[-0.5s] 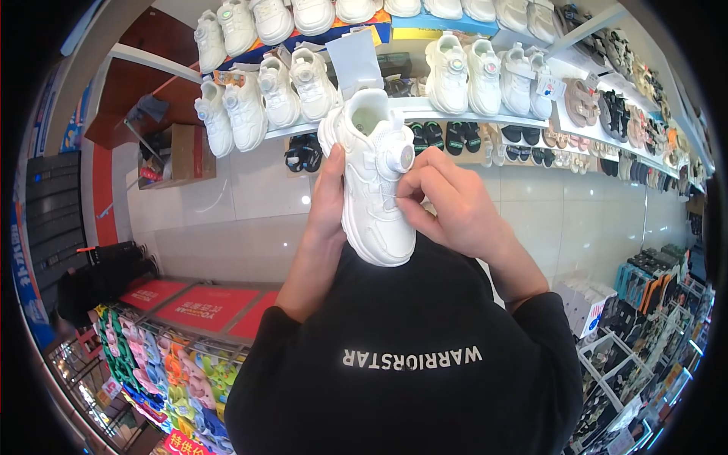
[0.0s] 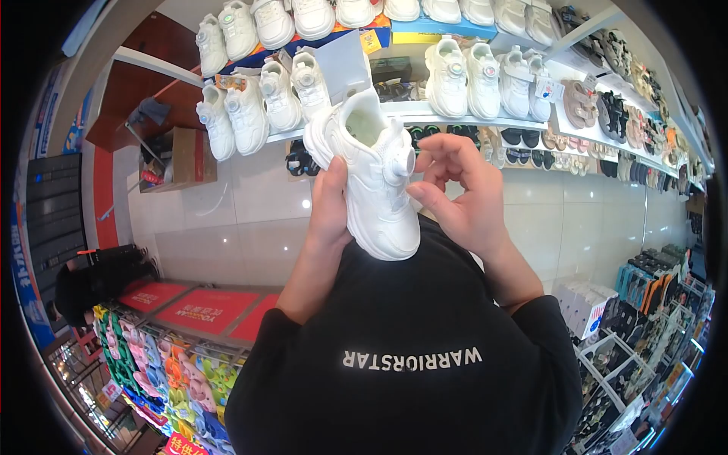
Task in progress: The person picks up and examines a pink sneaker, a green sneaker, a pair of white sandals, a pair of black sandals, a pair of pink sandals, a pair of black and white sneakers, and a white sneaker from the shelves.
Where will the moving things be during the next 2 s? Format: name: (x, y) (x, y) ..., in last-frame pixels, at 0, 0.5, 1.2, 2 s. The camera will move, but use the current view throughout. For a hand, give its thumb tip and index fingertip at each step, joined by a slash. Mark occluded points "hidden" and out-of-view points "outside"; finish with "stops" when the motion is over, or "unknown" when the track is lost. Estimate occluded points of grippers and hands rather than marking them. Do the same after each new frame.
white sneaker with dial closure: (374, 180) (391, 193) (399, 206) (390, 203)
left hand: (330, 154)/(371, 136) (346, 165)/(388, 147) (358, 163)/(405, 153) (355, 149)/(418, 149)
right hand: (406, 188)/(421, 159) (399, 191)/(423, 158) (409, 203)/(432, 165) (416, 191)/(419, 157)

